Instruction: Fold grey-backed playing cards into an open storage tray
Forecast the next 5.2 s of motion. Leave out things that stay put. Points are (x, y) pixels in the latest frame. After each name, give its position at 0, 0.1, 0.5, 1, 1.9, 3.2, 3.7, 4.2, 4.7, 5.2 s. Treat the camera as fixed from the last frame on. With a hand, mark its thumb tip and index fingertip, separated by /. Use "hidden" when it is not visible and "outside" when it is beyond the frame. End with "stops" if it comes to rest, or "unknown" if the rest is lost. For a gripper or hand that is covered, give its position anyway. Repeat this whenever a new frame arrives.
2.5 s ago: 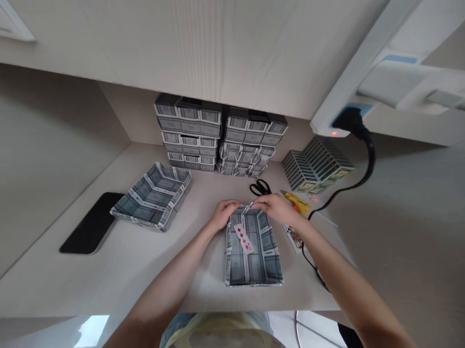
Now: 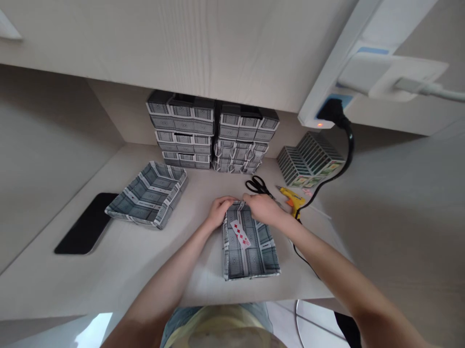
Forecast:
right hand: (253, 209)/(247, 204) (252, 207)/(248, 205) (256, 204)/(249, 207) (254, 199)/(249, 203) (254, 199)/(250, 202) (258, 203)/(255, 206) (249, 206)/(249, 205) (256, 206)/(252, 206) stops

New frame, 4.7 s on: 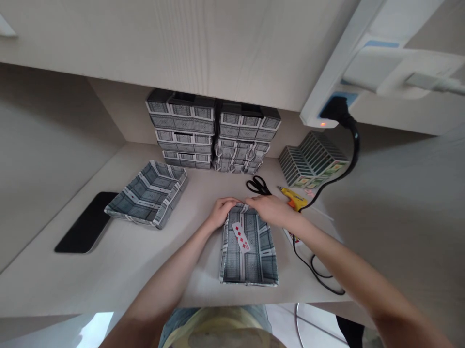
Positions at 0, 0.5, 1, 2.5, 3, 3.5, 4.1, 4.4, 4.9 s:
left hand: (235, 203)/(242, 207) (236, 204)/(243, 207) (236, 204)/(243, 208) (237, 206)/(245, 209) (238, 205)/(245, 210) (238, 205)/(246, 209) (225, 202)/(230, 201) (233, 207)/(234, 210) (230, 209)/(235, 211)
right hand: (258, 209)/(250, 208) (256, 210)/(254, 209) (260, 211)/(254, 212) (256, 218)/(248, 200) (257, 207)/(255, 210) (258, 210)/(257, 212) (263, 212)/(262, 199) (248, 212)/(244, 203) (247, 211)/(244, 204)

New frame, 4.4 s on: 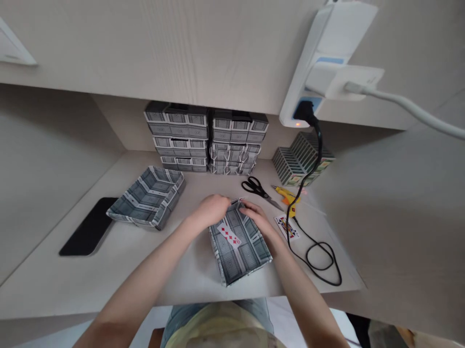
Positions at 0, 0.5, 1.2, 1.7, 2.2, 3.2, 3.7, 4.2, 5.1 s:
grey playing-card tray with red diamond strip: (240, 243) (240, 244) (242, 245) (241, 248) (240, 249) (235, 252) (235, 253) (232, 237) (226, 239)
grey-backed face card: (287, 228) (287, 228) (287, 228) (287, 228) (287, 228) (287, 228) (287, 228) (281, 224) (258, 209)
left hand: (228, 206)/(230, 209) (226, 209)/(231, 210) (226, 209)/(223, 209) (228, 207)/(226, 209) (226, 207)/(224, 210) (229, 216)/(224, 216) (235, 211)/(238, 208) (203, 210)/(207, 207) (198, 198)/(208, 199)
right hand: (243, 210)/(238, 202) (242, 210)/(239, 203) (243, 210)/(244, 194) (245, 205)/(246, 206) (244, 206)/(244, 206) (252, 202)/(241, 203) (249, 202)/(240, 202) (271, 221)/(271, 212) unknown

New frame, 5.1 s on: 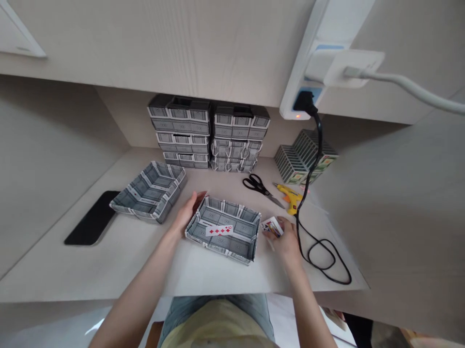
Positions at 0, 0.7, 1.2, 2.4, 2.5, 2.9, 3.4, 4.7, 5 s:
grey playing-card tray with red diamond strip: (224, 229) (227, 240) stops
grey-backed face card: (259, 205) (240, 193) (232, 192) (228, 188) (228, 190) (229, 196) stops
left hand: (198, 192)/(209, 194) (214, 200)/(215, 203) (226, 202)/(227, 187) (227, 197)/(223, 185) (227, 196)/(223, 187) (228, 197)/(225, 196) (227, 196)/(225, 196) (229, 199)/(225, 202) (229, 199)/(224, 202)

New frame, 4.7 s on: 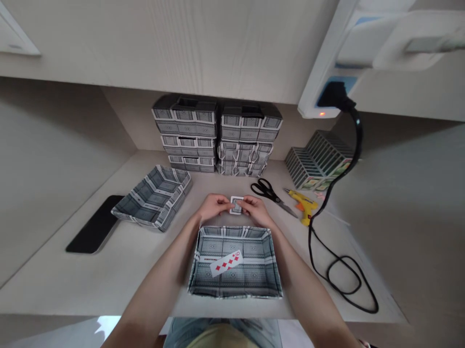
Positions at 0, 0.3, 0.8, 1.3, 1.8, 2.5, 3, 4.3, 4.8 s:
grey-backed face card: (237, 205) (237, 206) (236, 207) (236, 205) (235, 203) (235, 202) (235, 201) (233, 201) (221, 195)
left hand: (236, 206)/(232, 209) (236, 206)/(231, 210) (235, 207)/(230, 210) (235, 206)/(230, 210) (234, 205)/(228, 208) (235, 204)/(228, 207) (234, 203)/(228, 206) (231, 196)/(226, 208) (215, 189)/(214, 186)
right hand: (239, 202)/(240, 205) (239, 203)/(241, 206) (238, 203)/(242, 208) (241, 197)/(242, 212) (238, 200)/(236, 212) (236, 201)/(237, 214) (236, 202)/(239, 213) (241, 200)/(239, 209) (335, 159)/(347, 154)

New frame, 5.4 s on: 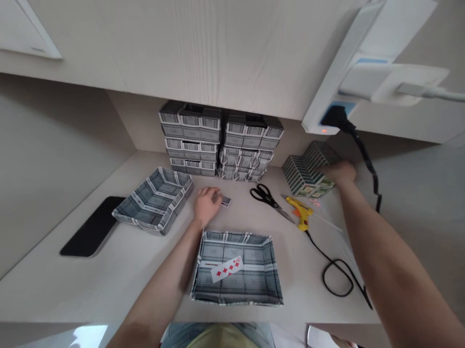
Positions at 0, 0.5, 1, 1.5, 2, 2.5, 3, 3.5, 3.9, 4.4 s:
wrapped pack of green card decks: (314, 174) (298, 186) (235, 205) stops
black-handled scissors: (271, 200) (271, 200) (271, 200) (262, 193) (268, 194) (287, 163) (298, 173) (288, 185) stops
left hand: (222, 196)/(222, 191) (217, 195)/(223, 187) (207, 187)/(219, 192) (212, 189)/(213, 196) stops

